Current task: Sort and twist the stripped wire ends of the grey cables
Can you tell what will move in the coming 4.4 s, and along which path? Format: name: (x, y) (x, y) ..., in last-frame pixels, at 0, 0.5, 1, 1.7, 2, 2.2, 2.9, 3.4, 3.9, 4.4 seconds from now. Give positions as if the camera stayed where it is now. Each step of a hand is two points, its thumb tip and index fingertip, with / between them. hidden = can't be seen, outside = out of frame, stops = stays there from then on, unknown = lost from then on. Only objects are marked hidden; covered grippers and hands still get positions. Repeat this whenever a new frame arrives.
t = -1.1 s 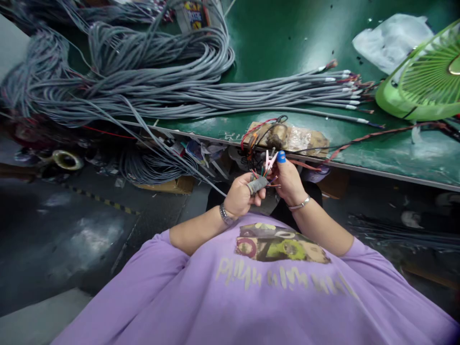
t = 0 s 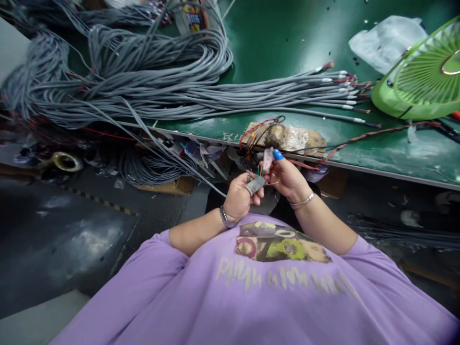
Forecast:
bunch of grey cables with stripped ends: (254, 178) (254, 178) (255, 179) (257, 189) (259, 193) (255, 186) (252, 188) stops
left hand: (265, 179)/(258, 184) (266, 176)/(259, 183) (267, 178)/(260, 183) (267, 191)/(261, 195) (273, 195)/(265, 200) (267, 184)/(260, 191) (262, 188)/(258, 196) (257, 184)/(251, 189) (258, 185)/(253, 192) (260, 186)/(255, 191)
right hand: (276, 146)/(266, 162) (278, 148)/(267, 160) (274, 144)/(264, 157) (266, 186)/(266, 185) (263, 189)/(265, 189) (267, 190)/(269, 183) (258, 183)/(262, 185) (256, 181)/(260, 182) (259, 183)/(263, 185) (255, 180)/(257, 180)

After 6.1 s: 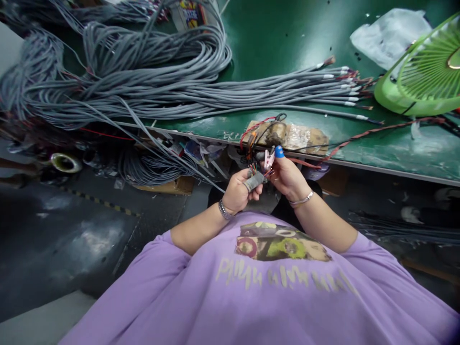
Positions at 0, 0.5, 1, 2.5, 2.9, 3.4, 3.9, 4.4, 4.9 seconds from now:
bunch of grey cables with stripped ends: (254, 176) (255, 178) (254, 180) (255, 177) (255, 178) (252, 184) (261, 191) (257, 188) (256, 187)
left hand: (264, 176)/(258, 181) (266, 177)/(259, 183) (263, 180)/(257, 185) (263, 173)/(259, 181) (264, 176)/(260, 183) (262, 183)/(258, 188) (273, 194)/(265, 196) (269, 189)/(262, 193) (265, 188)/(260, 193)
right hand: (283, 143)/(264, 162) (285, 140)/(266, 160) (276, 150)/(267, 160) (277, 141)/(268, 157) (282, 142)/(267, 157) (287, 152)/(264, 172) (269, 184)/(271, 185) (271, 183)/(269, 183) (259, 183)/(264, 183)

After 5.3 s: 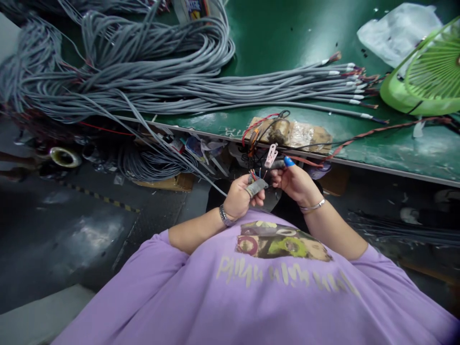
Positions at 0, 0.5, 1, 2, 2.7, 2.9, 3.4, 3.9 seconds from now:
left hand: (265, 181)/(260, 186) (272, 175)/(265, 182) (274, 177)/(266, 184) (268, 173)/(261, 180) (269, 174)/(262, 179) (265, 177)/(260, 183) (264, 179)/(260, 180) (267, 185)/(264, 179)
right hand: (282, 157)/(274, 169) (283, 143)/(268, 161) (289, 138)/(269, 156) (283, 136)/(268, 155) (286, 135)/(269, 154) (292, 147)/(270, 165) (267, 174)/(270, 178) (283, 141)/(268, 160)

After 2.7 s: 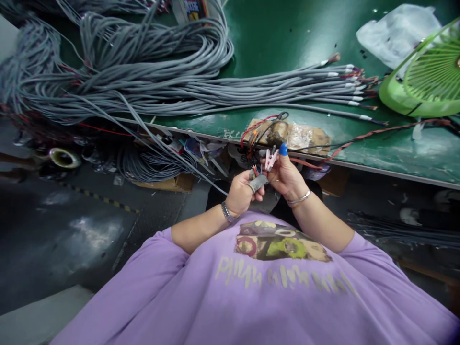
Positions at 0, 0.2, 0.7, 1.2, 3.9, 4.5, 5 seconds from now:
bunch of grey cables with stripped ends: (257, 177) (255, 180) (255, 181) (257, 182) (239, 178) (209, 154) (164, 139)
left hand: (268, 176)/(261, 181) (264, 180)/(259, 185) (262, 182)/(259, 182) (265, 187)/(263, 182) (247, 176)/(241, 173) (219, 154)/(215, 146) (202, 124)/(196, 113)
right hand: (284, 137)/(267, 156) (291, 149)/(269, 167) (265, 177)/(269, 181) (282, 143)/(267, 162) outside outside (360, 124)/(359, 114)

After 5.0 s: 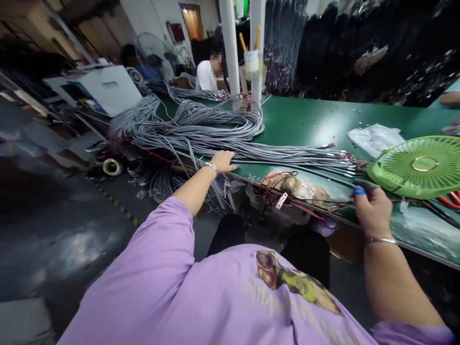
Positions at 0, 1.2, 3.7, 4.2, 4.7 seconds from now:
bunch of grey cables with stripped ends: (205, 171) (213, 166) (274, 139) (276, 143) (247, 229)
left hand: (235, 166)/(232, 158) (240, 166)/(239, 159) (274, 151)/(269, 147) (275, 158)/(287, 148) (239, 240)/(238, 238)

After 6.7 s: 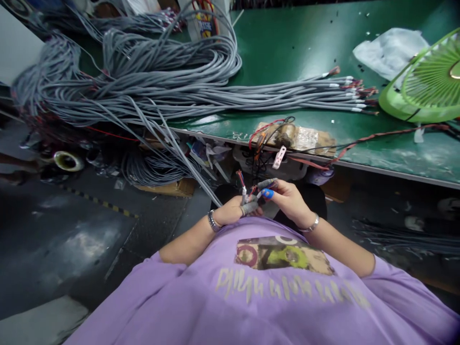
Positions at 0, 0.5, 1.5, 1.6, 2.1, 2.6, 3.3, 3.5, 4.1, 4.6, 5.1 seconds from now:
bunch of grey cables with stripped ends: (247, 198) (256, 194) (251, 191) (255, 190) (247, 191) stops
left hand: (260, 202)/(258, 211) (270, 202)/(260, 202) (270, 190)/(263, 198) (274, 194)/(265, 200) (264, 186)/(260, 196) (269, 189)/(264, 199) (265, 189)/(259, 199) (264, 186)/(257, 196) stops
right hand: (262, 192)/(261, 189) (262, 189)/(263, 188) (260, 185)/(264, 185) (261, 186)/(265, 187) (261, 183)/(265, 185) (263, 179)/(268, 183) (264, 183)/(268, 185) stops

